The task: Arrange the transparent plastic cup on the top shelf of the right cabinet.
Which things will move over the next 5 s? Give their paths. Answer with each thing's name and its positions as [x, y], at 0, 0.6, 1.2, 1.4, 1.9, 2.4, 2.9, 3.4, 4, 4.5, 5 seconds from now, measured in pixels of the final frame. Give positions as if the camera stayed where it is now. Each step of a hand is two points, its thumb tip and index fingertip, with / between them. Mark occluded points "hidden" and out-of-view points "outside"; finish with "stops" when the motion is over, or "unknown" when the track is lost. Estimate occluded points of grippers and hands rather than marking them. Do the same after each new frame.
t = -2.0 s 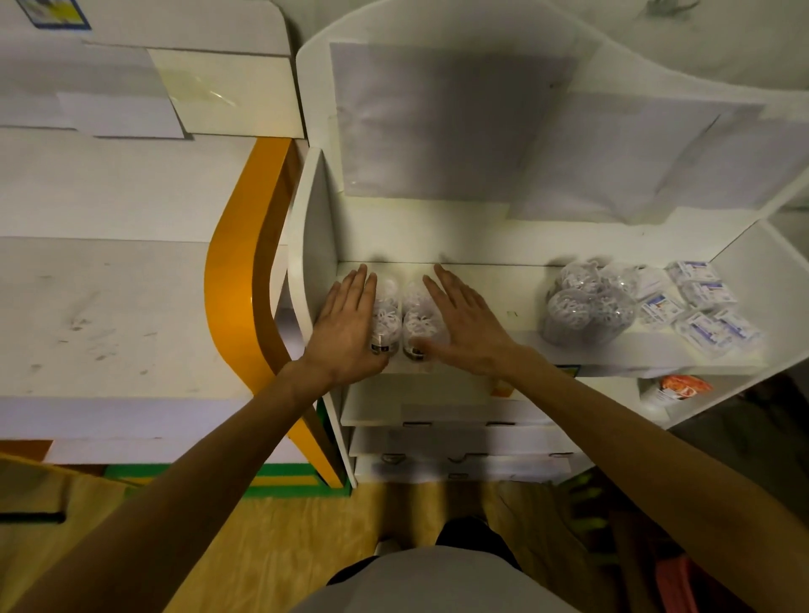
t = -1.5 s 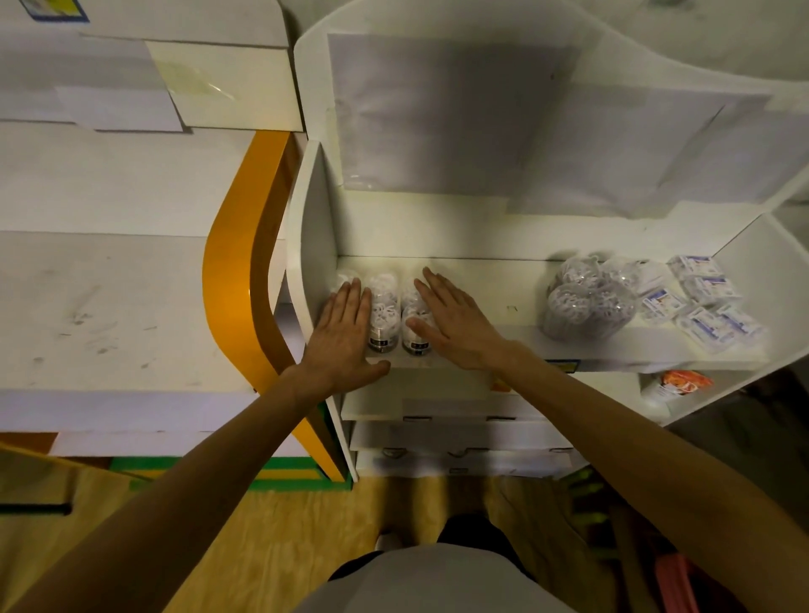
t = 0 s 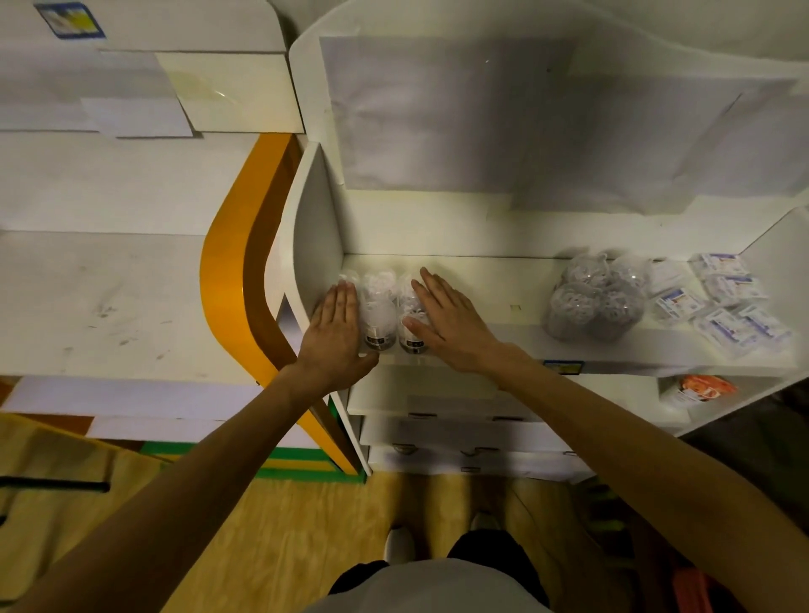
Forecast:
clear plastic cup of floss picks: [570, 311] [570, 311] [570, 311] [584, 304] [579, 312] [579, 307] [563, 309] [547, 314] [545, 313] [545, 314] [542, 300]
clear plastic cup of floss picks: [618, 310] [618, 310] [618, 310] [632, 305] [627, 315] [633, 313] [631, 324] stops
clear plastic cup of floss picks: [587, 270] [587, 270] [587, 270] [587, 270] [587, 270] [587, 270] [584, 282] [578, 284] stops
left hand: [384, 349]/[349, 284] [393, 323]/[366, 261] [551, 323]/[531, 258] [593, 324]/[569, 267] [588, 326]/[577, 280] [589, 325]/[569, 273] [568, 317]/[546, 268] [547, 317]/[526, 276] [549, 321]/[519, 280] [545, 323]/[515, 278] [542, 298]/[508, 263]
right hand: [409, 318]/[417, 281] [445, 305]/[457, 269] [603, 304]/[623, 270] [618, 313]/[633, 287] [616, 326]/[625, 289] [628, 328]/[626, 282] [595, 288]/[588, 251] [588, 290]/[573, 257] [579, 292]/[569, 261] [570, 267]/[588, 273] [575, 296]/[575, 259]

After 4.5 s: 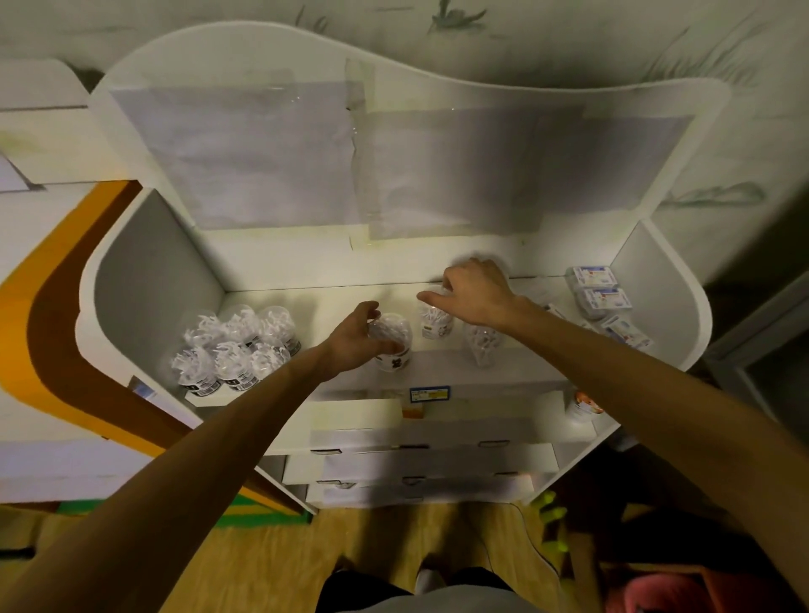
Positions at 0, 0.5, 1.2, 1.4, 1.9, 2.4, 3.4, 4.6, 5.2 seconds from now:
clear plastic cup of floss picks: [391, 341] [386, 328] [420, 300] [421, 301] [441, 294] [447, 293] hidden hidden hidden
clear plastic cup of floss picks: [482, 343] [482, 343] [485, 323] [491, 326] [494, 321] [478, 285] [398, 308] [429, 313] [426, 312]
clear plastic cup of floss picks: [436, 315] [434, 312] [438, 348] [438, 348] [438, 348] [438, 348] [438, 348] [436, 351] [409, 348]
left hand: [400, 349]/[378, 306] [398, 324]/[371, 291] [440, 304]/[403, 278] [431, 296]/[393, 284] [437, 294]/[416, 297] [402, 300]/[395, 297] [417, 331]/[372, 312] [449, 331]/[403, 306] [416, 329]/[379, 308]
right hand: [421, 291]/[450, 295] [425, 320]/[433, 283] [462, 327]/[474, 299] [483, 335]/[501, 300] [483, 334]/[508, 298] [459, 300]/[480, 260] [390, 317]/[390, 289] [409, 302]/[446, 292] [410, 297]/[432, 288]

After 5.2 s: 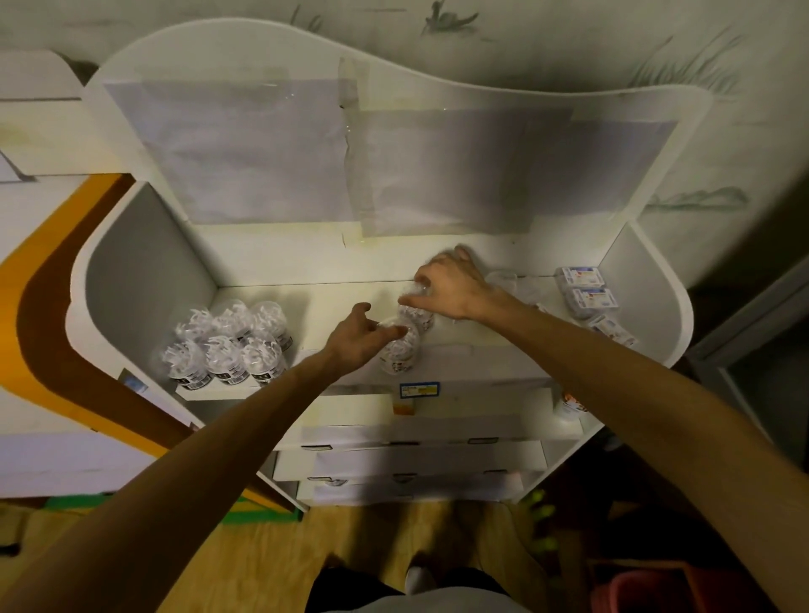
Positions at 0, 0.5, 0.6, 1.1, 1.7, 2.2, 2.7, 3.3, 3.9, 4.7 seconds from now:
clear plastic cup of floss picks: hidden hidden hidden hidden [456, 296] [461, 329] [450, 343] stops
clear plastic cup of floss picks: [490, 285] [490, 285] [490, 285] [490, 285] [490, 285] [490, 285] [490, 285] [499, 292] [468, 287] [461, 289]
left hand: [405, 327]/[370, 306] [408, 332]/[371, 312] [410, 335]/[373, 313] [408, 337]/[369, 316] [410, 328]/[373, 310] [413, 329]/[378, 313] [408, 333]/[378, 316] [410, 333]/[381, 319] [410, 335]/[381, 320] [414, 333]/[379, 281]
right hand: [400, 296]/[422, 287] [392, 307]/[410, 289] [389, 310]/[408, 291] [393, 295]/[411, 276] [442, 300]/[467, 275] [450, 318]/[467, 294] [449, 344]/[463, 313] [482, 296]/[497, 279] [455, 295]/[471, 270] [453, 281]/[470, 265]

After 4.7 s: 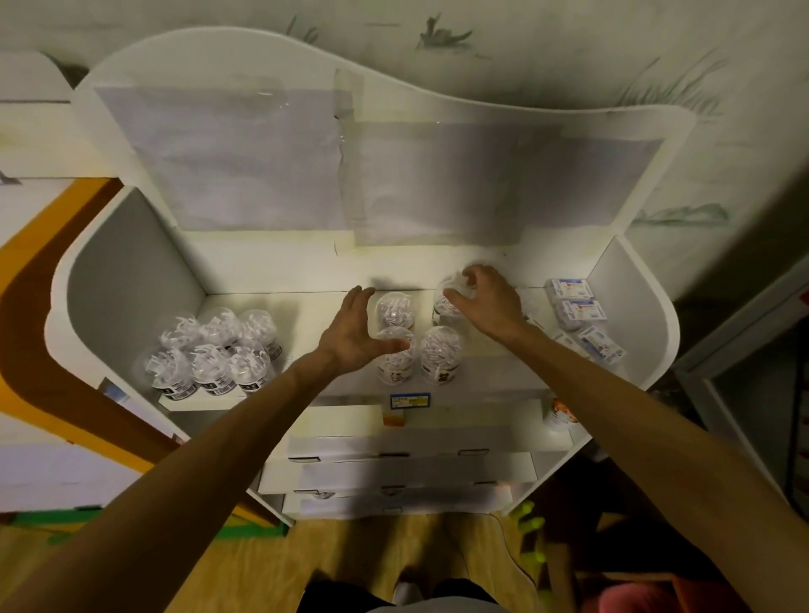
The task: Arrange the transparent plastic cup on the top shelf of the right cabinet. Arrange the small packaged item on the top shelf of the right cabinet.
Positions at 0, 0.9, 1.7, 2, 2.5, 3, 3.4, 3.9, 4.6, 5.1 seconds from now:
clear plastic cup of floss picks: [454, 298] [435, 306] [437, 313] [434, 314] [435, 313] [436, 315] [436, 315] [431, 316] stops
left hand: [406, 342]/[371, 289] [403, 343]/[373, 310] [404, 342]/[375, 312] [403, 343]/[368, 291] [412, 346]/[401, 295] [413, 347]/[401, 297] [406, 350]/[398, 295] [403, 351]/[394, 296] [397, 330]/[376, 283] [481, 350]/[485, 303]
right hand: [445, 289]/[463, 274] [445, 293]/[442, 286] [449, 296]/[442, 291] [447, 296]/[449, 290] [449, 304]/[449, 299] [455, 304]/[450, 304] [456, 302]/[450, 302] [453, 305]/[448, 303] [480, 328]/[481, 322] [561, 379]/[573, 357]

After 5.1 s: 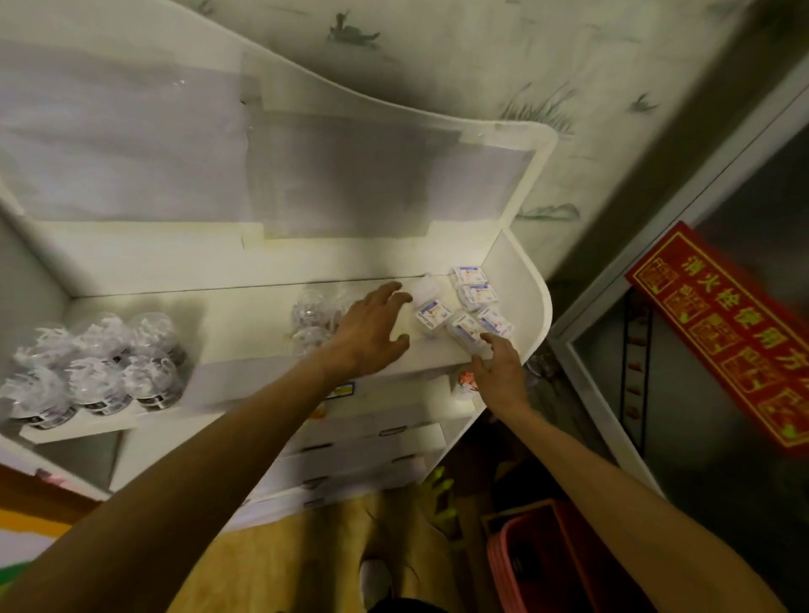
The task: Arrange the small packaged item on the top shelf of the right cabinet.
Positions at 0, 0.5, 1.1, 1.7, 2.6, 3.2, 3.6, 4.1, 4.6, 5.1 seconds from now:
small flat box with blue label: [468, 331] [468, 331] [483, 335] [482, 345] [459, 341] [478, 339] stops
small flat box with blue label: [494, 322] [498, 315] [506, 316] [514, 322] [504, 336] [522, 331] stops
small flat box with blue label: [434, 313] [434, 313] [434, 313] [434, 313] [434, 313] [444, 307] [433, 310] [432, 307] [415, 305] [433, 306]
left hand: [408, 336]/[408, 293] [462, 350]/[466, 313] [476, 367]/[482, 329] [482, 359]/[474, 334] [450, 355]/[440, 330] [468, 332]/[449, 316] [445, 321]/[425, 309] [448, 317]/[422, 298] [439, 312]/[404, 294] [450, 325]/[441, 309]
right hand: [472, 355]/[480, 335] [475, 349]/[485, 326] [490, 355]/[492, 320] [493, 348]/[492, 320] [486, 355]/[470, 332] [487, 319]/[482, 295] [486, 310]/[476, 292] [474, 308]/[475, 289] [468, 300]/[477, 281] [479, 309]/[477, 313]

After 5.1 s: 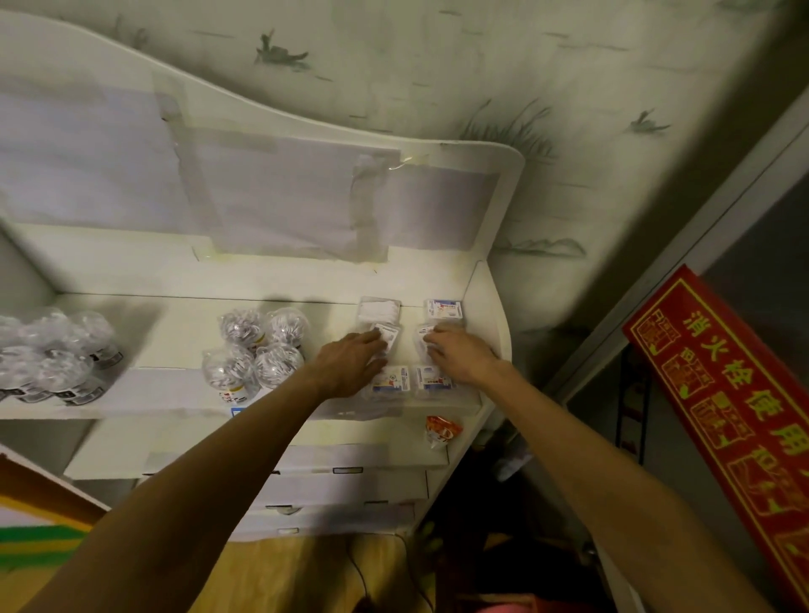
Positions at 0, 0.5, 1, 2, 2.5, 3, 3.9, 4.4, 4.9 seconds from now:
small flat box with blue label: [391, 379] [391, 379] [391, 379] [391, 379] [398, 386] [411, 384] [422, 381] stops
small flat box with blue label: [435, 378] [435, 378] [435, 378] [435, 378] [433, 384] [444, 382] [456, 381] stops
small flat box with blue label: [383, 337] [386, 339] [382, 338] [389, 347] [385, 351] [400, 352] [414, 351] stops
small flat box with blue label: [432, 336] [426, 341] [427, 338] [428, 340] [434, 349] [444, 351] [454, 351] stops
left hand: [386, 360]/[386, 341] [389, 362]/[386, 348] [397, 366]/[391, 340] [400, 372]/[391, 338] [399, 388]/[391, 350] [410, 387]/[407, 351] [427, 388]/[406, 343] [429, 411]/[419, 363] [432, 422]/[423, 364]
right hand: [429, 347]/[431, 351] [426, 355]/[419, 332] [419, 353]/[412, 332] [421, 350]/[432, 333] [423, 376]/[431, 347] [435, 376]/[444, 347] [438, 392]/[451, 356] [431, 396]/[446, 360] [439, 372]/[440, 351]

